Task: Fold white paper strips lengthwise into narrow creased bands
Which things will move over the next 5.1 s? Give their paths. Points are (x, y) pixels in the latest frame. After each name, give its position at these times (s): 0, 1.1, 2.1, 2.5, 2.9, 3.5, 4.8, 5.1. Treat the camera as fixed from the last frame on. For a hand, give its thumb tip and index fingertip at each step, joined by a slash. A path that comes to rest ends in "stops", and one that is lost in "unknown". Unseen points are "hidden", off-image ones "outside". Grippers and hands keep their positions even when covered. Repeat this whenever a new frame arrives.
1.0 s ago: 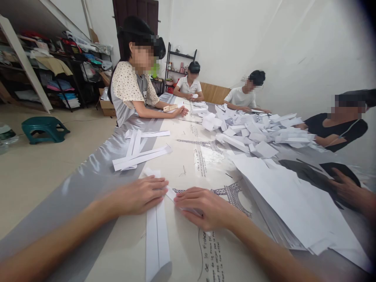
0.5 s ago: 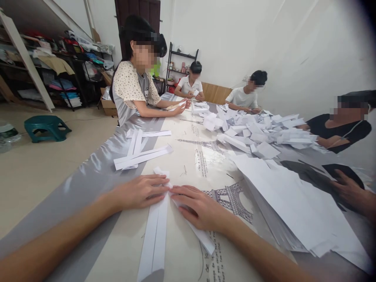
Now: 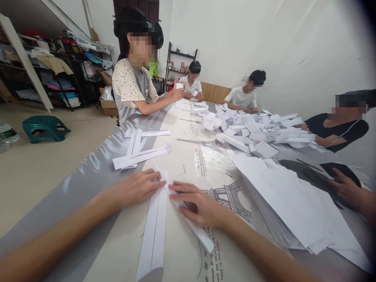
folded white paper strip: (181, 206) (180, 206) (171, 194) stops
folded white paper strip: (155, 225) (154, 225) (145, 216) (144, 220) stops
left hand: (158, 185)/(165, 185) (153, 187)/(165, 178) (165, 184)/(159, 173) (164, 184)/(158, 172) (166, 185)/(163, 177) (175, 199)/(166, 180) stops
right hand: (183, 209)/(169, 200) (179, 211)/(169, 201) (181, 220)/(169, 203) (182, 220)/(173, 204) (182, 217)/(173, 205) (190, 209)/(187, 214) (195, 212)/(188, 214) (198, 220)/(198, 229)

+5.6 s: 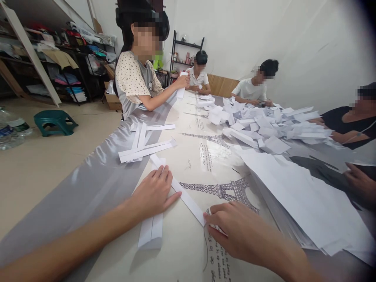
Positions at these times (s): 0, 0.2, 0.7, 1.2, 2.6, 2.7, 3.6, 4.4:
folded white paper strip: (153, 215) (153, 215) (153, 215) (153, 215) (153, 203) stops
left hand: (181, 193)/(172, 175) (181, 193)/(172, 174) (177, 188)/(172, 176) (175, 191)/(178, 189) (162, 176)/(162, 168) (162, 176)/(164, 167) (164, 175)/(157, 168) (163, 177)/(158, 163)
right hand: (213, 222)/(220, 236) (215, 225)/(223, 240) (194, 201)/(193, 200) (196, 199)/(182, 192) (195, 200)/(203, 214) (195, 200)/(203, 214) (196, 206)/(203, 214) (197, 203)/(191, 198)

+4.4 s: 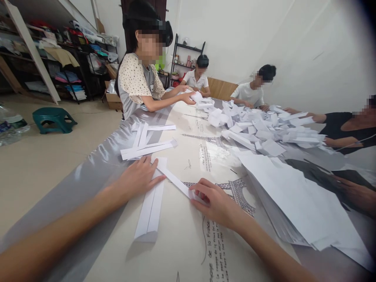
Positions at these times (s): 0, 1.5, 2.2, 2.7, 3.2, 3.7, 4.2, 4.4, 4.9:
folded white paper strip: (179, 184) (188, 178) (189, 175) (189, 174) (184, 178) (187, 185) (190, 185) (192, 174) (199, 179)
left hand: (164, 176)/(159, 162) (162, 173)/(163, 162) (167, 171)/(159, 170) (165, 175)/(158, 170) (169, 183)/(169, 182) (173, 203)/(175, 192) (175, 197)/(170, 199) (176, 189)/(173, 195) (175, 192)/(172, 200)
right hand: (196, 200)/(191, 196) (208, 178)/(203, 182) (207, 182)/(203, 182) (212, 173)/(217, 155) (217, 167)/(215, 166) (219, 165)/(218, 170) (227, 162)/(220, 158) (227, 163)/(221, 163) (208, 180)/(211, 185)

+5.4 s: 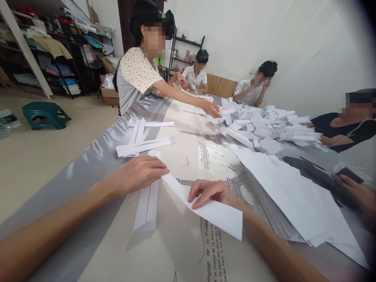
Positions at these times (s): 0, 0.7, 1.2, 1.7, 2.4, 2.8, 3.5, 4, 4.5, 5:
folded white paper strip: (193, 199) (204, 171) (206, 171) (201, 166) (180, 178) (183, 181) (177, 191) (169, 193) (170, 193) (170, 189)
left hand: (163, 172)/(169, 175) (162, 170)/(154, 174) (174, 181)/(156, 190) (163, 169)/(148, 179) (153, 147)/(149, 142) (157, 159)/(161, 149) (163, 170)/(167, 163) (166, 173)/(167, 162) stops
right hand: (202, 217)/(196, 208) (218, 173)/(220, 172) (211, 172)/(207, 171) (221, 161)/(221, 164) (198, 203)/(191, 191) (196, 202)/(205, 203) (186, 214)/(176, 200) (171, 251)/(166, 219) (175, 230)/(182, 241) (170, 222)/(165, 222)

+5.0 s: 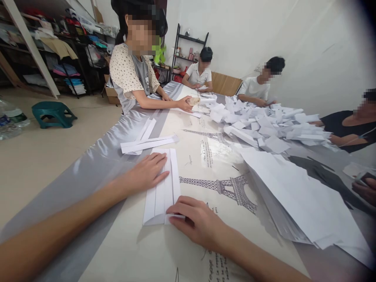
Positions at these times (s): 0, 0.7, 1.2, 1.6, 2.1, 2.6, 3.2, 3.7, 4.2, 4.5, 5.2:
right hand: (173, 219)/(167, 220) (169, 220)/(167, 218) (170, 216)/(172, 216) (168, 213)/(171, 214) (176, 218)/(172, 224) (169, 223)/(159, 216) (171, 224)/(158, 223) (169, 224)/(159, 221) (170, 222)/(158, 222) (170, 222)/(158, 222) (171, 223)/(164, 206)

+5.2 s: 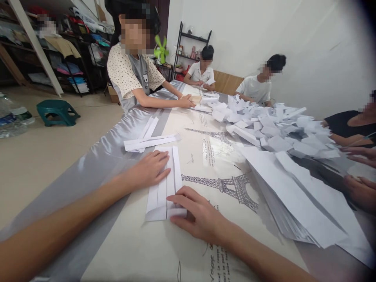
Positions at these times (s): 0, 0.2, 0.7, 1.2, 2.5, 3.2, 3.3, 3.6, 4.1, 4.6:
folded white paper strip: (174, 183) (174, 183) (173, 183) (184, 171) (188, 165) (186, 162) (186, 162) (191, 164) (195, 168) (192, 169)
left hand: (170, 169)/(171, 160) (170, 169)/(171, 161) (169, 169)/(171, 160) (177, 181)/(179, 182) (185, 186)/(176, 193) (183, 187)/(185, 185) (183, 187)/(186, 187) (184, 185)/(183, 192) (187, 191)/(189, 194) (186, 197)/(188, 200)
right hand: (174, 219)/(167, 202) (173, 218)/(169, 211) (173, 219)/(172, 225) (183, 199)/(183, 204) (195, 189)/(203, 194) (194, 191)/(191, 190) (195, 190)/(192, 190) (200, 185)/(197, 193) (199, 195)/(199, 203) (197, 192)/(193, 200)

